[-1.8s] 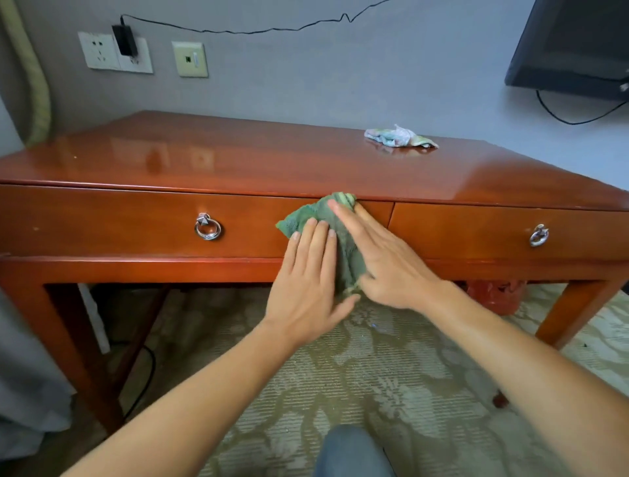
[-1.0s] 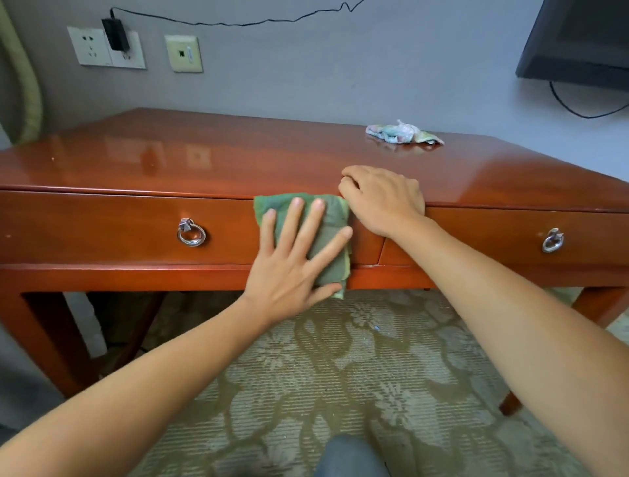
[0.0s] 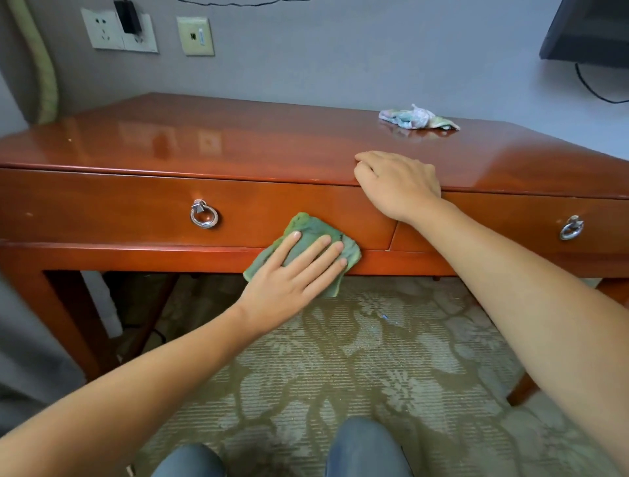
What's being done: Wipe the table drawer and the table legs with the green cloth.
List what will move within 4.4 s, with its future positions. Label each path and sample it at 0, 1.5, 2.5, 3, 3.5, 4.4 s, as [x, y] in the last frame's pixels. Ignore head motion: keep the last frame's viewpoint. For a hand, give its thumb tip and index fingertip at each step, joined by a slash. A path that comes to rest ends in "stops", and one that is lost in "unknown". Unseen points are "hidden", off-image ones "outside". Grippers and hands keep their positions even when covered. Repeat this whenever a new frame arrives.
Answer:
green cloth: [307, 252] [161, 260] [260, 225] [281, 209] [98, 209] [94, 209]
left hand: [313, 270]/[338, 251] [171, 297]/[173, 247] [278, 254]/[270, 207] [287, 237]/[292, 188] [130, 240]/[83, 184] [133, 241]/[98, 189]
right hand: [365, 161]/[358, 165] [236, 175]/[251, 148] [297, 126]/[295, 156] [296, 120]/[293, 158] [287, 145]/[295, 158] [112, 159]/[118, 140]

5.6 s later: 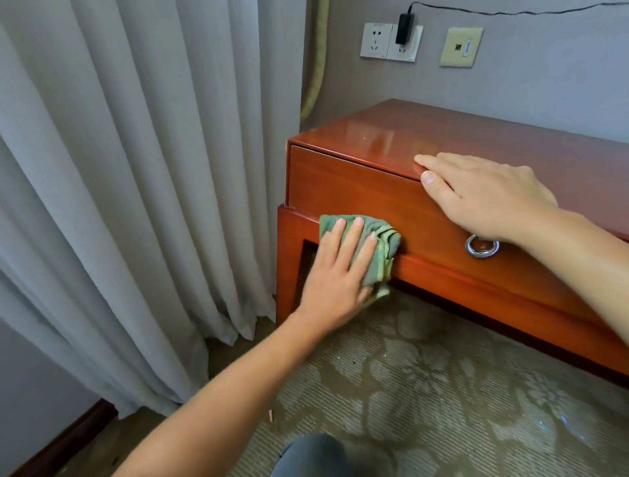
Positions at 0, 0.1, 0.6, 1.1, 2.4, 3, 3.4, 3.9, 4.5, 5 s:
green cloth: [362, 251] [330, 239] [401, 260] [320, 162] outside outside outside outside [562, 380] [289, 322]
left hand: [370, 278]/[366, 233] [342, 263]/[329, 215] [425, 282]/[402, 240] [326, 149]/[311, 119] outside outside outside outside [587, 433]/[567, 345] [297, 325]/[255, 263]
right hand: [423, 168]/[418, 150] [422, 168]/[418, 149] [424, 168]/[417, 152] [435, 158]/[420, 155] outside outside outside outside [543, 361]/[553, 322] [365, 242]/[347, 205]

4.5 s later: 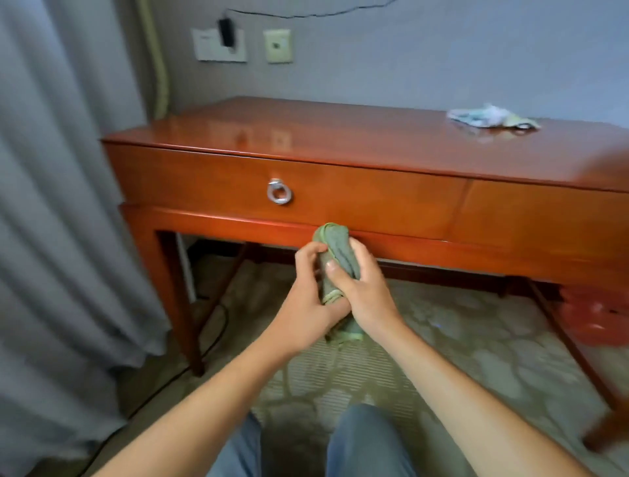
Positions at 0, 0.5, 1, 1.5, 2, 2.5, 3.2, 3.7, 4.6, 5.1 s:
green cloth: [337, 270] [139, 300] [151, 258] [145, 255] [181, 344] [168, 305] [184, 333] [182, 255] [198, 298] [193, 307]
left hand: [349, 297]/[330, 244] [149, 301]/[88, 256] [170, 261]/[120, 227] [160, 253]/[106, 225] [190, 333]/[163, 319] [184, 298]/[145, 287] [198, 352]/[169, 318] [160, 268]/[148, 247] [135, 302]/[144, 261] [156, 351]/[166, 310]
right hand: [322, 261]/[338, 236] [183, 211]/[160, 184] [141, 199]/[134, 154] [137, 188]/[138, 154] [201, 306]/[196, 290] [151, 283]/[176, 275] [170, 335]/[187, 330] [170, 248]/[192, 238] [183, 311]/[196, 291] [183, 318]/[195, 297]

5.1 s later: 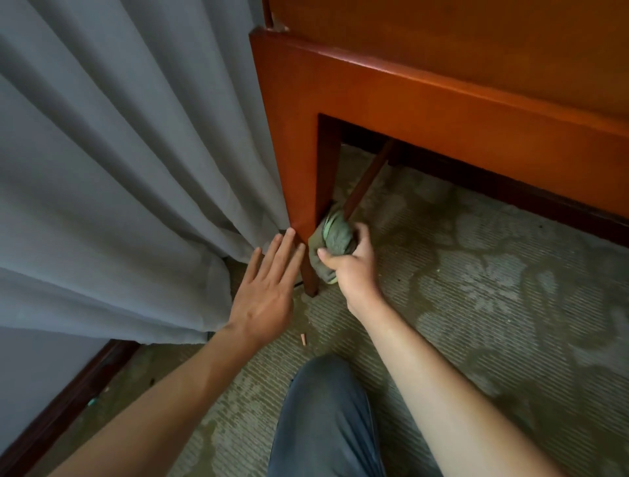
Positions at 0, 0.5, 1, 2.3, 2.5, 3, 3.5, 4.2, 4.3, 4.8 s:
green cloth: [332, 242] [318, 298] [353, 179] [443, 88] [387, 254] [359, 244] [345, 216] [355, 198] [345, 209] [366, 181]
left hand: [281, 291]/[298, 240] [280, 289]/[295, 240] [288, 215]/[274, 155] [300, 322]/[302, 246] [322, 348]/[322, 286] [329, 303]/[325, 261] [328, 299]/[322, 260] [354, 275]/[340, 244] [354, 266]/[338, 235] [355, 260]/[340, 228]
right hand: [317, 254]/[337, 227] [310, 299]/[324, 280] [347, 157]/[347, 152] [467, 183]/[463, 78] [415, 286]/[390, 227] [361, 246]/[356, 220] [344, 216]/[337, 196] [362, 199]/[351, 180] [355, 217]/[340, 197] [375, 186]/[364, 167]

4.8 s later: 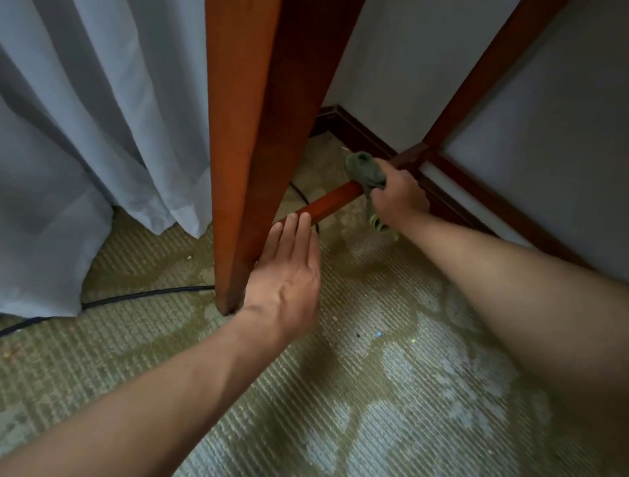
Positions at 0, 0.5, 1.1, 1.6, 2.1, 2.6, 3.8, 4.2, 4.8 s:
green cloth: [368, 179] [363, 180] [384, 175] [422, 162] [392, 173] [351, 198] outside hidden hidden
left hand: [312, 279]/[310, 220] [347, 256]/[341, 203] [361, 237]/[352, 218] [368, 237]/[354, 222] [364, 230]/[355, 225] [317, 323]/[303, 258] outside unknown
right hand: [378, 190]/[372, 159] [364, 162]/[373, 153] [376, 165]/[387, 151] [423, 154]/[439, 148] [389, 164]/[393, 154] [351, 203]/[362, 176] unknown

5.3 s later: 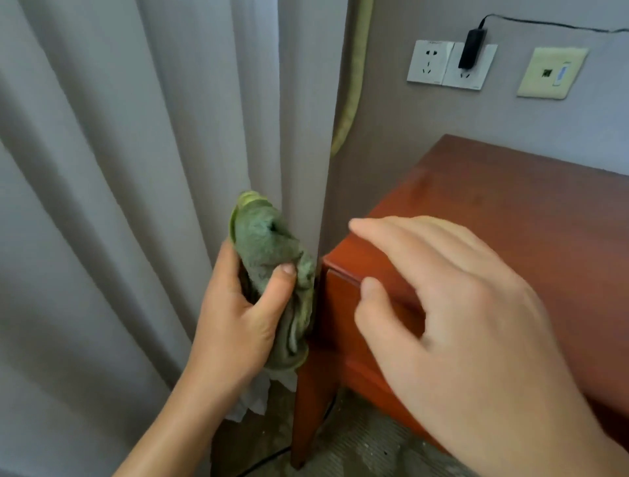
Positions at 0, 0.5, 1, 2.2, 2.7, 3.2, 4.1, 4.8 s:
green cloth: [273, 275] [376, 205] [336, 225] [326, 270] [358, 231] [335, 272] [333, 249] [330, 244]
left hand: [292, 260]/[278, 228] [381, 205]/[408, 166] [345, 217]/[355, 190] [317, 278]/[336, 243] [361, 228]/[374, 201] [335, 277]/[350, 242] [337, 259]/[361, 240] [332, 256]/[349, 245]
right hand: [370, 282]/[358, 227] [373, 255]/[384, 221] [393, 177]/[412, 167] [378, 185]/[402, 172] [384, 181]/[408, 172] [377, 183]/[409, 173] [373, 188]/[409, 176] [370, 195]/[379, 189]

